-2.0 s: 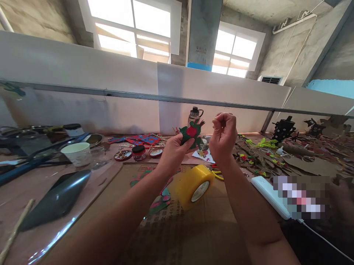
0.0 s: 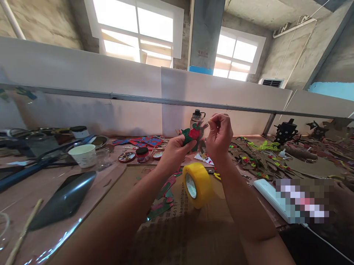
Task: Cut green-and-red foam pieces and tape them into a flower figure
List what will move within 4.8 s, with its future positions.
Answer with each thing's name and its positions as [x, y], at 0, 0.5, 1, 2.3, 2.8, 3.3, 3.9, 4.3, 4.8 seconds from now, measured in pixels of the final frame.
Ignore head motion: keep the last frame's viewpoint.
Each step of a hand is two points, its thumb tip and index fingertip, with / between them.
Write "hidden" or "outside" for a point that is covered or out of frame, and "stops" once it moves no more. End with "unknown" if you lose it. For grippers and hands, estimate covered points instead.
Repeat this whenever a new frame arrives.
left hand: [199, 142]/[197, 146] [202, 143]/[200, 145] [201, 142]/[200, 146] [202, 139]/[197, 153] [202, 139]/[199, 151] [205, 143]/[202, 152] [206, 149]/[205, 146] [204, 146]/[204, 143] [204, 146]/[205, 144]
right hand: [214, 121]/[211, 126] [215, 120]/[212, 126] [214, 121]/[212, 125] [213, 119]/[213, 121] [212, 119]/[213, 122] [212, 119]/[213, 122] [207, 120]/[211, 118] stops

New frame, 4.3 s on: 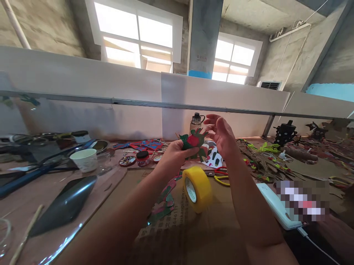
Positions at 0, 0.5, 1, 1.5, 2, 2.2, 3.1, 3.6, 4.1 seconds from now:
left hand: [203, 149]/[204, 145] [203, 148]/[205, 147] [202, 145]/[203, 145] [204, 146]/[205, 146] [200, 143]/[203, 145] [200, 142]/[203, 144] [193, 138]/[189, 142] [194, 138]/[190, 142] [195, 140]/[192, 144]
right hand: [212, 121]/[207, 119] [207, 121]/[209, 120] [203, 125]/[201, 133] [207, 122]/[206, 127] [196, 130]/[203, 125] [203, 124]/[204, 125] [197, 148]/[199, 153] [194, 151]/[195, 154] [190, 156]/[193, 159]

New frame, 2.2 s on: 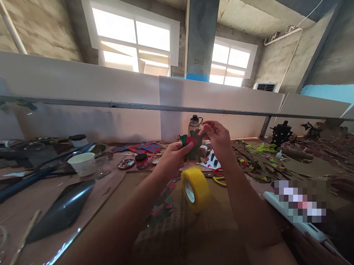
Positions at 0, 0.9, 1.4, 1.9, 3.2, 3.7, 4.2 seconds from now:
green-and-red foam flower figure: [192, 143] [186, 141] [189, 142] [190, 142] [185, 140] [185, 140] [186, 133]
yellowish roll of clear tape: [195, 189] [196, 186] [198, 188] [198, 188] [196, 185] [196, 186] [197, 181]
left hand: [198, 143]/[201, 145] [191, 140]/[187, 143] [192, 140]/[188, 144] [193, 142]/[190, 146] [193, 142]/[187, 143] [193, 141]/[189, 142] [197, 132]/[191, 132]
right hand: [200, 126]/[202, 127] [195, 149]/[197, 155] [193, 153]/[194, 156] [189, 157]/[191, 160] unknown

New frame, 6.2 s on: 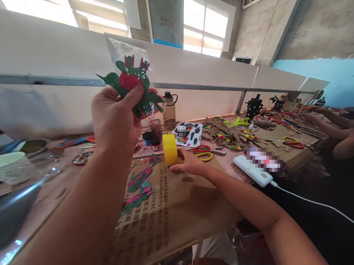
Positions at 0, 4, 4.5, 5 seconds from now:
green-and-red foam flower figure: [131, 85] [113, 99] stops
yellowish roll of clear tape: [170, 150] [163, 140] stops
scissors with red and yellow handles: [197, 153] [154, 149] stops
left hand: [150, 88]/[144, 87] [126, 95]/[118, 94] [125, 97]/[116, 94] [124, 98]/[118, 94]
right hand: [168, 171]/[170, 153] [126, 151]/[92, 184] [153, 137]/[125, 168] [155, 136]/[135, 166]

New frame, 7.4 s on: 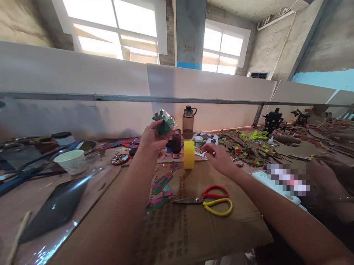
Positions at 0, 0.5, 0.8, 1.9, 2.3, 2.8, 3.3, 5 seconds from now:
green-and-red foam flower figure: [164, 124] [162, 128] [161, 128] [167, 127] [169, 127] [176, 125] [180, 128] hidden
yellowish roll of clear tape: [189, 155] [189, 155] [189, 154] [188, 154] [188, 155] [187, 160] [188, 160] [192, 185]
right hand: [206, 157]/[201, 153] [200, 162]/[198, 150] [199, 162]/[196, 150] [194, 143]/[193, 144] [193, 133]/[193, 135] [190, 126]/[191, 129] [191, 127]/[191, 130] [195, 129]/[194, 134]

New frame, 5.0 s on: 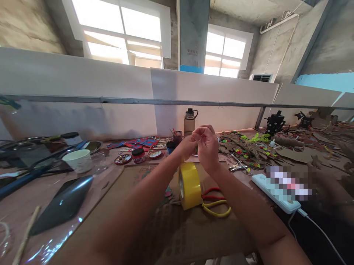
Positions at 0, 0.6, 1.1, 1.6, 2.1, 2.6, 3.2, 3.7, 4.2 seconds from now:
green-and-red foam flower figure: hidden hidden [193, 136] [190, 129] [191, 130] [190, 129] [192, 132] [194, 137] [193, 127]
yellowish roll of clear tape: [190, 185] [194, 187] [192, 182] [190, 179] [189, 177] [191, 175] [199, 166] [200, 168] [205, 170]
right hand: [194, 131]/[193, 136] [192, 122]/[192, 127] [201, 116]/[200, 120] [206, 118]/[205, 121] [198, 112]/[198, 117] [199, 112]/[198, 117] [203, 112]/[202, 117] [206, 114]/[203, 117] [210, 111]/[208, 115]

